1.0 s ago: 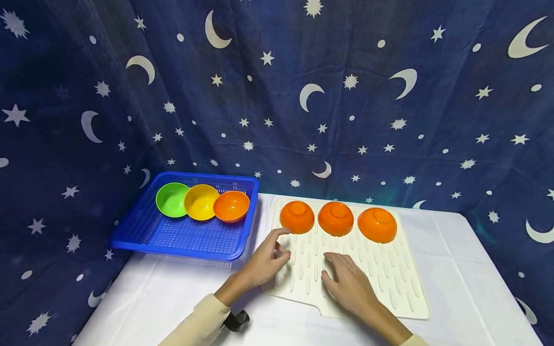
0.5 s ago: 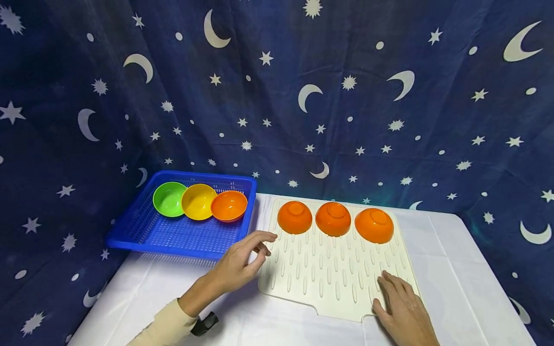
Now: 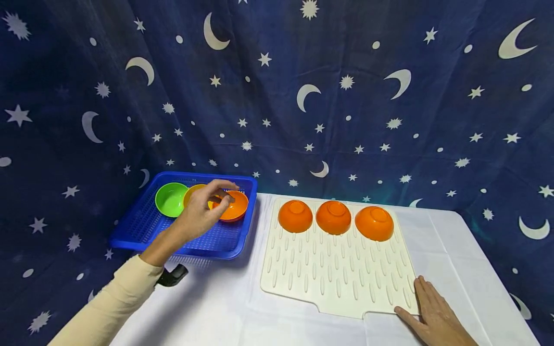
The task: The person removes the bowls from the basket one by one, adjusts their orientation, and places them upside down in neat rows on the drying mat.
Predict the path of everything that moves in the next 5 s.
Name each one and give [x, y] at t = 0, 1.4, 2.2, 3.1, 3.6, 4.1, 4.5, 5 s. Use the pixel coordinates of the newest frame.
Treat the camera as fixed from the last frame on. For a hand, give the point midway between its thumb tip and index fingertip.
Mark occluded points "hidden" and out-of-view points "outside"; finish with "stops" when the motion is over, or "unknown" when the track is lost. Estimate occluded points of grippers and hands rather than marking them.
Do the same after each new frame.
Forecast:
orange plastic bowl: [233, 206] [233, 205] [233, 194] [234, 207] [232, 221] [237, 228] [260, 233] [293, 250]
left hand: [235, 194] [232, 205] [230, 191] [232, 203] [228, 216] [234, 224] [257, 231] [293, 249]
right hand: [413, 297] [412, 296] [412, 296] [412, 297] [413, 294] [413, 295] [412, 294] [380, 297]

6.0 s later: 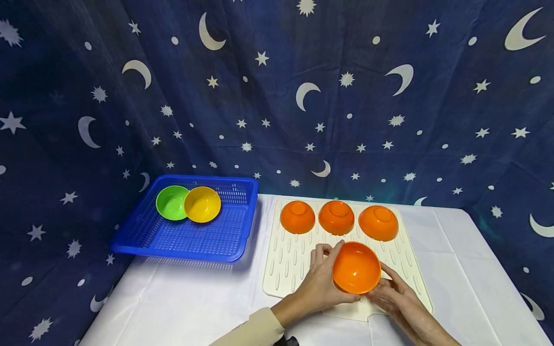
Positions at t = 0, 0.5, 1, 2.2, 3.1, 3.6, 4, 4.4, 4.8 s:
orange plastic bowl: [357, 268] [389, 258] [396, 267] [390, 269] stops
left hand: [355, 270] [385, 279] [392, 299] [397, 318] [300, 278] [274, 260] [256, 243] [233, 213] [214, 191]
right hand: [379, 274] [411, 276] [418, 282] [407, 284] [417, 299] stops

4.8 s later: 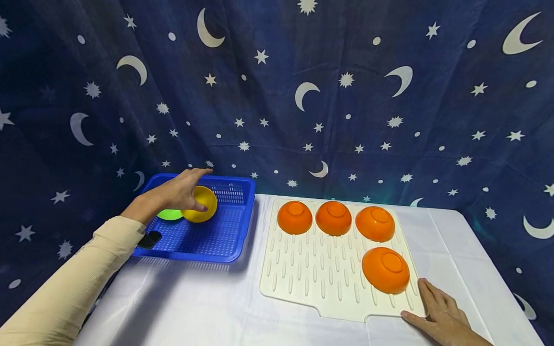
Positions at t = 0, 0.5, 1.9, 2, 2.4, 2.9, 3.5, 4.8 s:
yellow plastic bowl: [201, 204] [202, 204] [213, 193] [214, 191] [225, 185] [239, 190] [280, 225] [343, 247]
left hand: [211, 190] [203, 199] [209, 196] [211, 193] [223, 187] [238, 192] [278, 227] [329, 253]

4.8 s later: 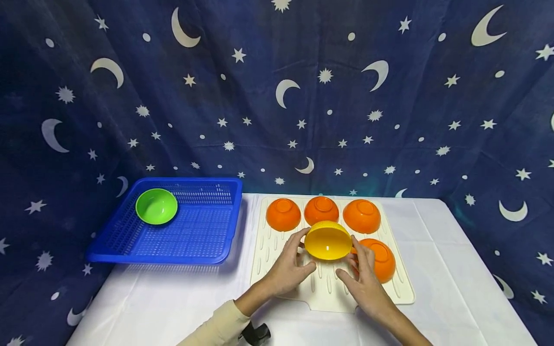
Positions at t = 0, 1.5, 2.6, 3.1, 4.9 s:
yellow plastic bowl: [328, 241] [326, 258] stops
left hand: [316, 248] [322, 297] [270, 277] [239, 264] [156, 207]
right hand: [347, 253] [334, 290] [377, 294] [408, 276] [400, 286]

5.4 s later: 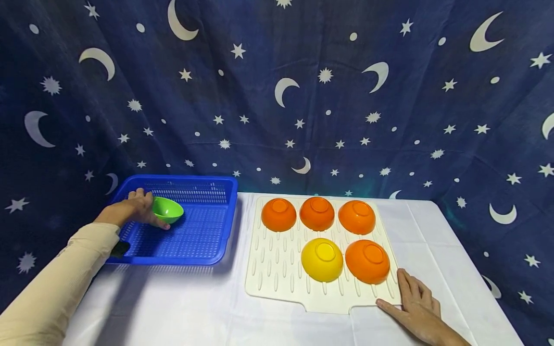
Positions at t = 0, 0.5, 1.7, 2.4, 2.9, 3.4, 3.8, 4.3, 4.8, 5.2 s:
green plastic bowl: [165, 210] [170, 210] [179, 207] [195, 213] [210, 217] [219, 221] [234, 231] [259, 231] [273, 237] [279, 232]
left hand: [156, 214] [168, 206] [173, 204] [191, 211] [206, 215] [217, 220] [234, 235] [259, 239] [272, 241] [267, 237]
right hand: [394, 287] [394, 286] [393, 286] [393, 287] [394, 288] [394, 287] [403, 262] [326, 246] [294, 237] [299, 237]

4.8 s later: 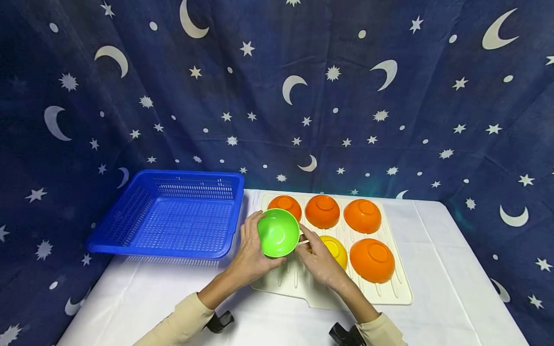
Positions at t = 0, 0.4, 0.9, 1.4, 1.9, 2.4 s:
green plastic bowl: [278, 233] [284, 228] [284, 225] [281, 238] [280, 255] hidden
left hand: [277, 237] [272, 233] [269, 238] [264, 252] [265, 269] unknown
right hand: [299, 234] [304, 234] [297, 241] [294, 252] [284, 277] unknown

